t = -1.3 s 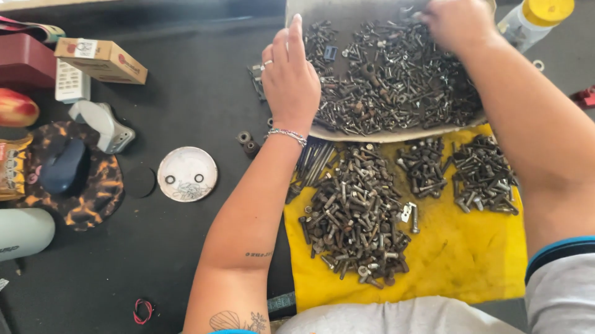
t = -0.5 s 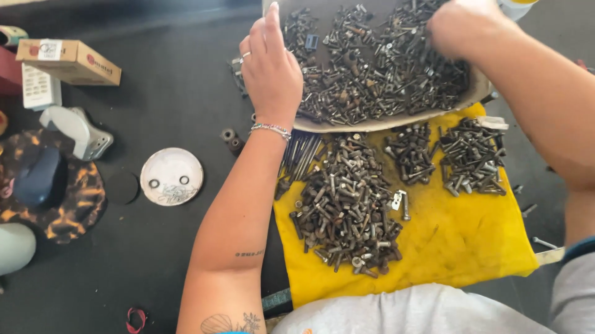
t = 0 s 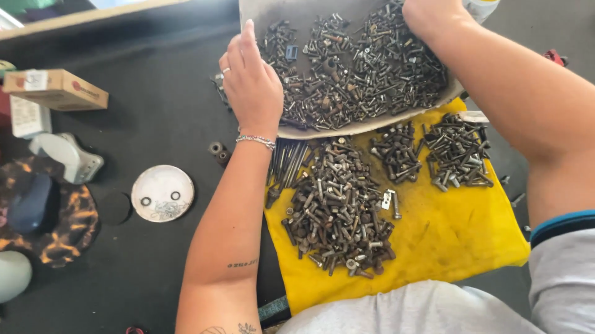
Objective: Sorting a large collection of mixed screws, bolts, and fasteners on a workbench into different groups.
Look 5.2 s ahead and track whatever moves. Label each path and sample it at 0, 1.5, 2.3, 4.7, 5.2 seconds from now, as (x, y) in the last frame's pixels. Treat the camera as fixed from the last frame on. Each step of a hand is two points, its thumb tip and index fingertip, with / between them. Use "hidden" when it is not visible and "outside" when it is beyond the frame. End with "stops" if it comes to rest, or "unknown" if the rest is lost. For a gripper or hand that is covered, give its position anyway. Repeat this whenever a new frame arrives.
right hand: (425, 32)/(425, 33) (359, 89)/(375, 96) unknown

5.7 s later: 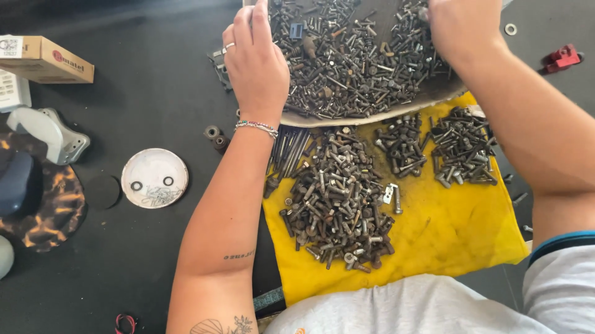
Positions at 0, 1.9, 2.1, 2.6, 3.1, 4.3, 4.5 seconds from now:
large rusty bolt: hidden hidden (325, 19) (385, 108) (398, 90) (454, 72) (456, 77)

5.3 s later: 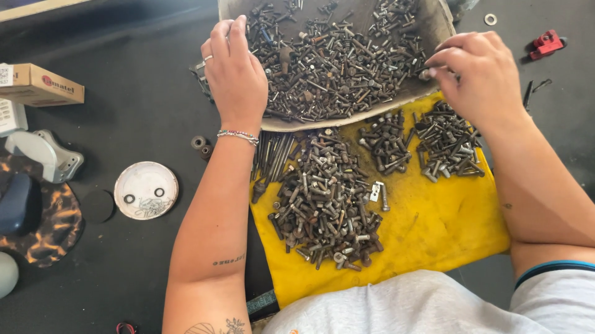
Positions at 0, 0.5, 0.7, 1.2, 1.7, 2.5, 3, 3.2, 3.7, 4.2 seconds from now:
large rusty bolt: (431, 73) (418, 81) (413, 84) (400, 91) stops
small dark screw: hidden hidden hidden hidden (381, 80) (461, 107) (421, 138) (418, 138) (415, 128) (410, 128)
right hand: (431, 69)/(430, 65) (376, 88)/(373, 80) (375, 85)/(373, 76) (386, 72)/(390, 71) (372, 90)/(372, 79) (459, 120)/(454, 108) (415, 147)/(417, 137) (410, 148)/(413, 137) (410, 136)/(415, 121) (409, 128)/(412, 121)

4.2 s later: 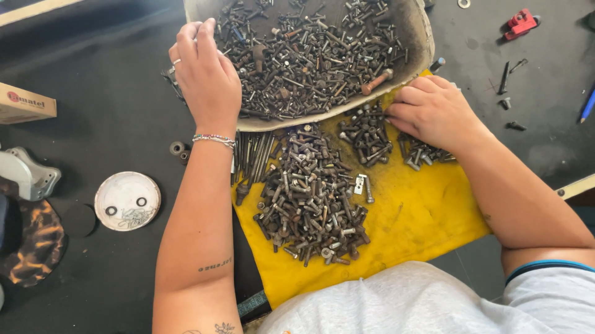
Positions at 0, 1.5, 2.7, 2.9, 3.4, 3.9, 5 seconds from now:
left hand: (208, 54)/(211, 23) (220, 54)/(217, 25) (248, 68)/(243, 61) (261, 73)/(252, 52) (254, 62)/(249, 52) (249, 57)/(249, 55) (248, 57)/(248, 59)
right hand: (388, 119)/(391, 111) (416, 86)/(413, 71) (418, 88)/(413, 72) (418, 89)/(414, 72) (420, 90)/(415, 75) (388, 106)/(384, 91) (328, 171)/(324, 165)

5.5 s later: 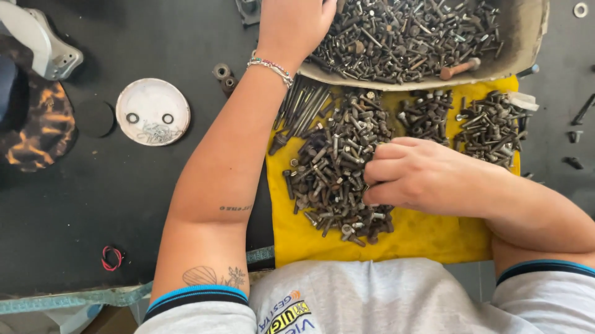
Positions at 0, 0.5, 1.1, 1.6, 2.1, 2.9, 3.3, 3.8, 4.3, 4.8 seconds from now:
thin metal screw: hidden hidden hidden hidden hidden hidden hidden hidden (424, 60) (500, 98)
right hand: (374, 203)/(368, 200) (459, 59)/(465, 55) (440, 41)/(442, 26) (428, 51)/(430, 42) (428, 52)/(431, 43) (417, 62)/(417, 54) (404, 67)/(410, 60) (412, 74)/(412, 67) (427, 66)/(430, 59) (503, 105)/(503, 99)

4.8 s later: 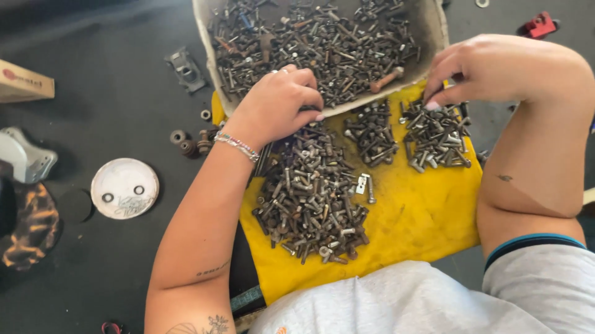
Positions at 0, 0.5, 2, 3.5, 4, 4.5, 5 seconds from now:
thin metal screw: (427, 100) (433, 94) (430, 100) (477, 78) (446, 92) (441, 94) (434, 97)
left hand: (321, 116)/(315, 111) (326, 110)/(320, 108) (300, 85)/(309, 88) (393, 86)/(395, 76) (320, 106)/(314, 90) (317, 98)/(314, 92) (330, 93)/(329, 100)
right hand: (430, 106)/(431, 99) (446, 94)/(443, 94) (434, 107)/(443, 98) (489, 80)/(494, 74) (453, 99)/(456, 94) (449, 106)/(451, 97) (441, 105)/(444, 97)

